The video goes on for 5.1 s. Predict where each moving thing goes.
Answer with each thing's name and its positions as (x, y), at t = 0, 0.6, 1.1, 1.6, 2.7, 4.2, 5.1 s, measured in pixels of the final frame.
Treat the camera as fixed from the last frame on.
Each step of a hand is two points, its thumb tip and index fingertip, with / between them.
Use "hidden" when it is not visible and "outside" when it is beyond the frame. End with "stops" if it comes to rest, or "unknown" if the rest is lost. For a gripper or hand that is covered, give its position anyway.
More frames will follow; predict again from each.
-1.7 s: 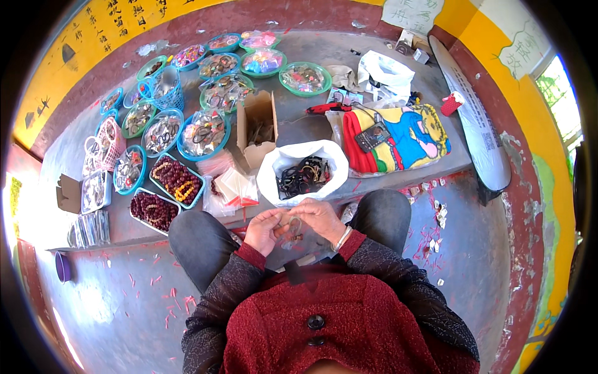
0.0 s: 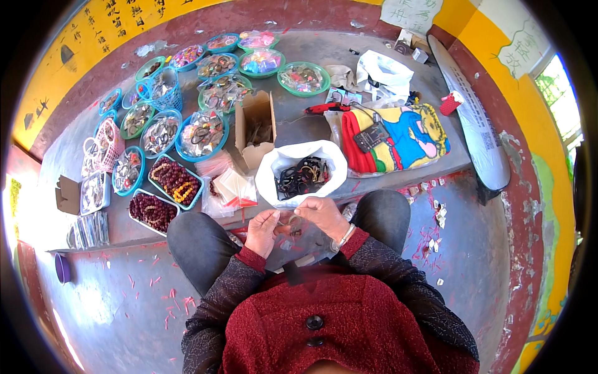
clear packet with a brown hair tie: (288, 225) (290, 229) (292, 225) (295, 190) hidden hidden hidden
left hand: (276, 214)/(284, 214) (288, 225)/(288, 223) (283, 223)/(284, 221) (269, 213)/(273, 211) (268, 202)/(272, 203) (238, 197)/(237, 198) (231, 200)/(224, 195)
right hand: (297, 212)/(299, 214) (296, 220)/(297, 217) (297, 217)/(297, 214) (299, 184)/(299, 186) (304, 225)/(307, 225) stops

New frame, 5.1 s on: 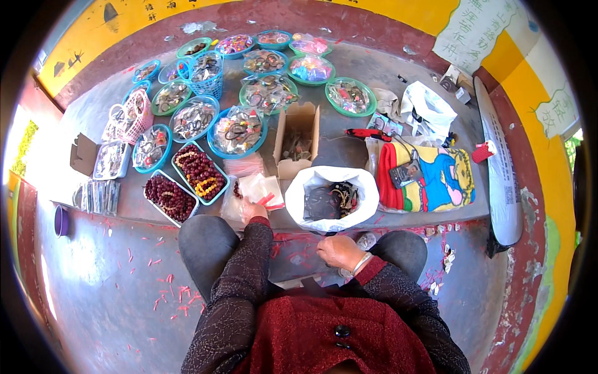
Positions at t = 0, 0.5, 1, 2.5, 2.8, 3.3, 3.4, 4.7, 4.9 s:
small clear self-seal plastic bag: hidden hidden hidden (271, 195) (296, 236) (305, 230) (315, 222) (305, 237) (303, 242)
thin red peel-off strip: hidden hidden hidden hidden hidden (305, 225) (316, 203) (305, 222) (303, 233)
left hand: (253, 204)/(247, 197) (248, 198)/(249, 197) (251, 195)/(248, 193) (269, 183)/(269, 184) (300, 243)/(298, 240) (303, 229)/(299, 220) (298, 221)/(299, 216) (304, 227)/(308, 224) (301, 232)/(305, 230)
right hand: (321, 252)/(325, 252) (320, 254)/(325, 253) (320, 254)/(325, 254) (319, 243)/(321, 242) (319, 244)/(311, 228) (319, 241)/(315, 241) (326, 228)/(320, 232) (315, 244)/(318, 245) (313, 250)/(316, 248)

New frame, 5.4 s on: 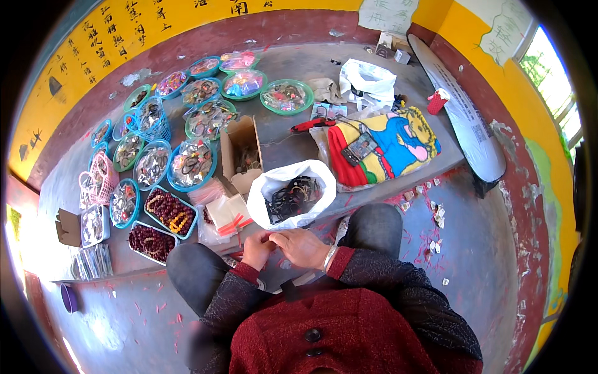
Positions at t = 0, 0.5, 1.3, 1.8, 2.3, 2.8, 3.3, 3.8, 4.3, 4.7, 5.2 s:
small clear self-seal plastic bag: (273, 245) (280, 248) (285, 251) (283, 247) (277, 243) (273, 235) stops
dark hair tie: hidden hidden hidden hidden hidden hidden hidden hidden (291, 200) (277, 224) (294, 184)
right hand: (282, 247)/(274, 237) (286, 247)/(285, 243) (291, 252)/(296, 250) (286, 241)/(287, 241) (287, 245)/(274, 227) (288, 226)/(276, 217) (294, 189)/(291, 186) (299, 189)/(301, 191) (294, 201)/(293, 203) (285, 223)/(282, 219) (294, 190)/(295, 191)

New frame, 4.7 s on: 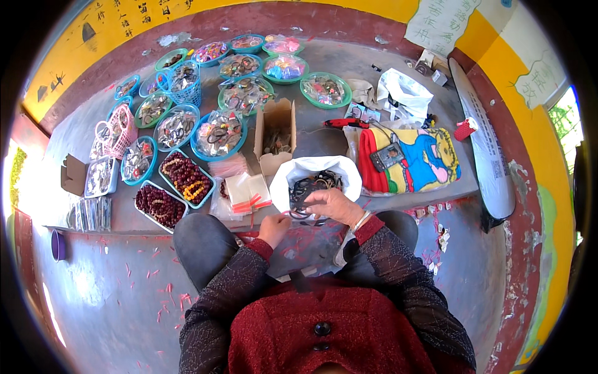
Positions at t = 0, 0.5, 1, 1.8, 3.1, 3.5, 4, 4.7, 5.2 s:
dark hair tie: (300, 211) (323, 176) (298, 213) (295, 215) (301, 217) (303, 221) (295, 214) (297, 217) (297, 223)
left hand: (287, 219)/(288, 222) (287, 220)/(288, 219) (288, 219)/(289, 220) (292, 221)/(290, 224) (296, 220)/(299, 217) (297, 216)/(303, 216) (284, 206)/(295, 203) (287, 207)/(299, 204) (289, 208)/(300, 206)
right hand: (309, 212)/(305, 208) (322, 182)/(322, 183) (303, 211)/(299, 207) (302, 213)/(298, 210) (305, 213)/(303, 212) (307, 215)/(302, 212) (309, 207)/(304, 203) (310, 210)/(302, 206) (309, 215)/(299, 212)

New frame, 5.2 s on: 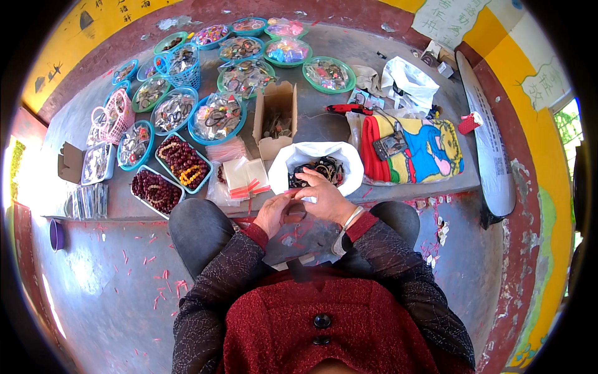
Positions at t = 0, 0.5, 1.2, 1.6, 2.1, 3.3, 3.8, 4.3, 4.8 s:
small clear self-seal plastic bag: (293, 208) (295, 208) (293, 199) (294, 198) (289, 196) (294, 208) stops
left hand: (287, 195)/(299, 193) (286, 196)/(298, 195) (285, 195)/(291, 188) (285, 192)/(292, 188) (280, 191)/(286, 186) (293, 203)/(297, 200) (294, 208)/(298, 205) (294, 209)/(299, 204) (294, 205)/(297, 200)
right hand: (308, 203)/(298, 199) (305, 207)/(298, 203) (299, 195)/(298, 192) (303, 190)/(302, 190) (301, 190)/(302, 191) (300, 200)/(300, 199) (301, 204)/(303, 204) (300, 204)/(303, 203) (304, 195)/(308, 197)

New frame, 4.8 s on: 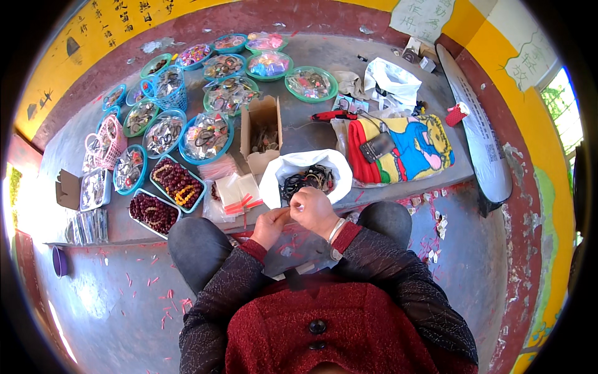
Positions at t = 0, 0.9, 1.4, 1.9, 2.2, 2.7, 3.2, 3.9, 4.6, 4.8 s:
small clear self-seal plastic bag: (289, 221) (299, 223) (301, 234) (292, 232) (294, 232) (300, 233) (298, 232) (298, 239) stops
dark hair tie: hidden (297, 225) (299, 235) (292, 234) (293, 234) (300, 236) (298, 235) (299, 242) stops
thin red peel-off strip: (287, 211) (357, 205) (341, 224) (428, 208) hidden hidden hidden hidden hidden hidden
left hand: (286, 216)/(289, 210) (287, 216)/(297, 214) (295, 229)/(305, 227) (279, 223)/(289, 221) (281, 222)/(290, 221) (279, 221)/(289, 218) (277, 221)/(286, 216) (285, 227)/(291, 224) (278, 222)/(290, 219) (284, 224)/(291, 221)
right hand: (294, 205)/(299, 207) (358, 211)/(355, 201) (341, 218)/(337, 220) (437, 204)/(433, 204) (446, 255)/(445, 259) (328, 212)/(325, 203) (302, 223)/(303, 221) (304, 226)/(298, 222) stops

